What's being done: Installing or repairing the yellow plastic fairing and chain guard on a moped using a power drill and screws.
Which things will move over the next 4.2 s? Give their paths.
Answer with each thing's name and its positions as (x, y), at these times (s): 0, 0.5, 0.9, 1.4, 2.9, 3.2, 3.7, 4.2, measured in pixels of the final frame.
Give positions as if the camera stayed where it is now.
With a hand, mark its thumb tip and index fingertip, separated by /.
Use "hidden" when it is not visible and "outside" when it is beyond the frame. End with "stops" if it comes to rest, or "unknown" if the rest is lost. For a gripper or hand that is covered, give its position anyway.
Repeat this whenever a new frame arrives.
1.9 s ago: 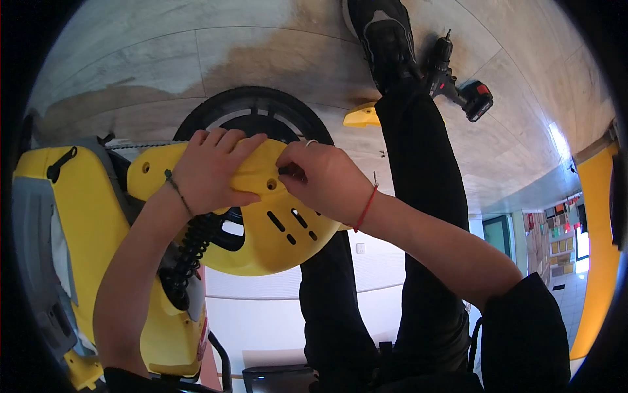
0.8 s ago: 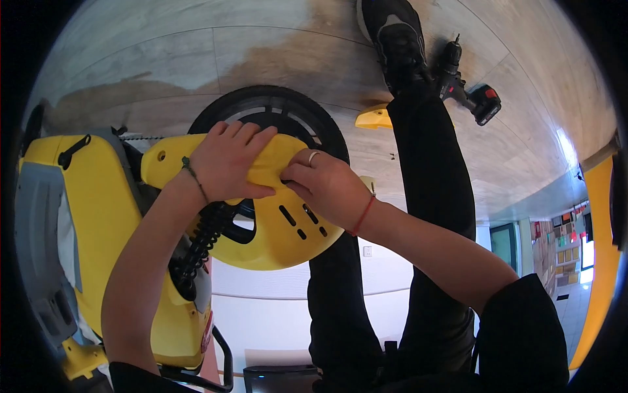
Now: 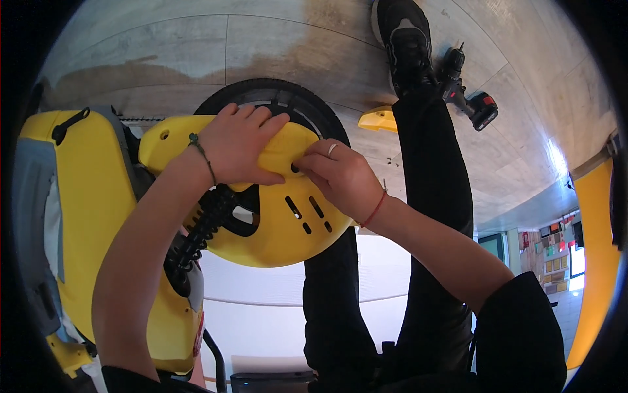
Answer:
black and red cordless drill: (458, 88) (458, 88) (458, 88) (458, 88) (448, 144) (411, 122) (407, 117) (402, 117)
left hand: (271, 178)/(282, 116) (277, 175)/(281, 113) (276, 174)/(293, 118) (273, 175)/(295, 160) (272, 172)/(286, 161) (278, 171)/(289, 158) (286, 165)/(290, 154) (285, 167)/(289, 154)
right hand: (308, 172)/(302, 164) (303, 170)/(300, 162) (310, 172)/(303, 161) (345, 153)/(346, 144) (457, 181)/(453, 171) (418, 159)/(418, 156) (420, 152)/(404, 142) (415, 151)/(399, 140)

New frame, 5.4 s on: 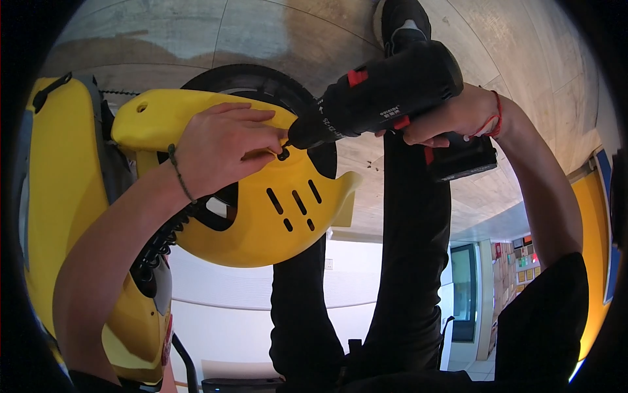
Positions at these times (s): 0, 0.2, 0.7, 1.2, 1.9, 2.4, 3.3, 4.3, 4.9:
black and red cordless drill: (397, 103) (398, 106) (399, 107) (400, 108) (376, 88) (387, 90) (378, 98) (364, 104) (376, 112)
left hand: (267, 156)/(270, 149) (267, 156)/(270, 148) (266, 157)/(269, 150) (267, 156)/(270, 149) (257, 151)/(277, 98) (256, 165)/(272, 104) (251, 167)/(270, 105) (246, 169)/(262, 111) (253, 166)/(271, 102)
right hand: (411, 139)/(383, 129) (412, 141)/(382, 130) (414, 143)/(384, 132) (415, 144)/(385, 134) (401, 128)/(393, 121) (418, 138)/(397, 130) (400, 135)/(401, 135) (380, 140)/(383, 141) (364, 129)/(361, 131)

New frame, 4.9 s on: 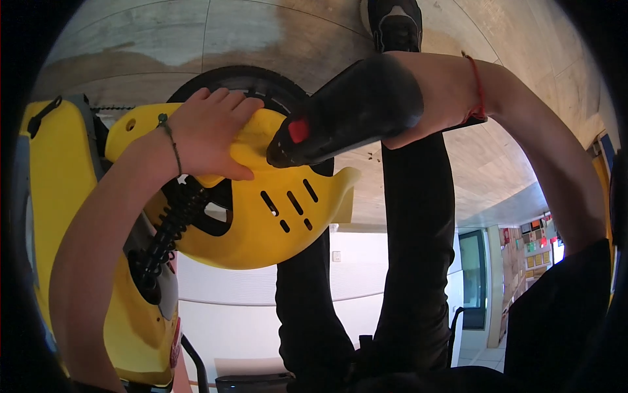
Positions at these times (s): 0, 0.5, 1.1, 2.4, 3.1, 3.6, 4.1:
black and red cordless drill: (358, 108) (553, 59) (542, 187) (606, 157) hidden (546, 36) (446, 44)
small black screw: hidden hidden outside outside outside outside (278, 56)
left hand: (242, 172)/(255, 106) (239, 174)/(248, 110) (249, 211)/(242, 180) (259, 177)/(255, 164) (380, 42)/(379, 45) outside (278, 80)/(282, 64)
right hand: (346, 127)/(344, 130) (521, 116)/(515, 122) (528, 216)/(525, 187) (597, 179)/(598, 156) unknown

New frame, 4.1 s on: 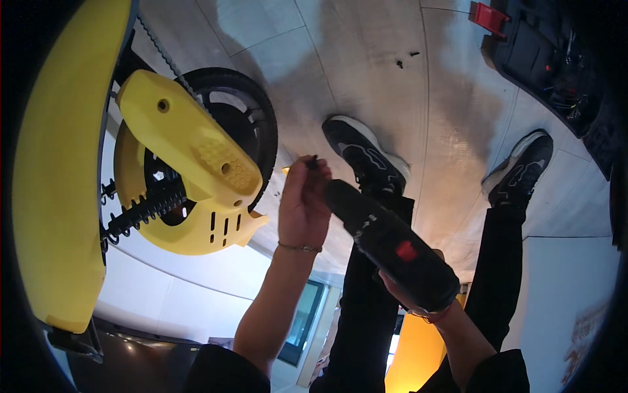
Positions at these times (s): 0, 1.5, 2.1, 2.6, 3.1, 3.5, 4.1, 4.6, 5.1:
black and red cordless drill: (395, 251) (329, 206) (319, 204) (317, 203) (323, 198) (322, 189) (322, 181) (324, 180) (321, 191)
small black screw: (313, 162) (228, 173) (226, 169) stops
left hand: (295, 167)/(307, 158) (226, 184)/(234, 164) (221, 176)/(232, 156) (224, 175)/(237, 152) (228, 175)/(241, 156) (223, 172)/(232, 157) stops
right hand: (381, 279)/(385, 247) (324, 236)/(321, 226) (312, 235)/(309, 224) (311, 233)/(308, 218) (317, 224)/(313, 215) (319, 216)/(315, 209) (321, 208)/(321, 209) (323, 210)/(319, 207) (320, 220)/(315, 215)

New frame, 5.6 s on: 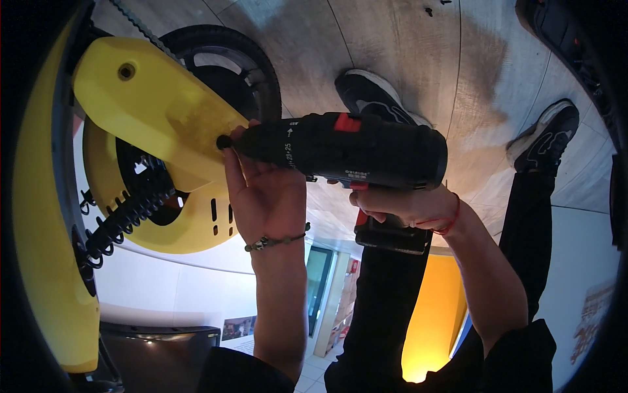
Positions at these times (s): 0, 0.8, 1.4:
left hand: (224, 148)/(232, 130) (236, 165)/(249, 136) (387, 349)/(390, 339)
right hand: (355, 200)/(349, 190) (346, 206)/(338, 195) (338, 213)/(329, 202)

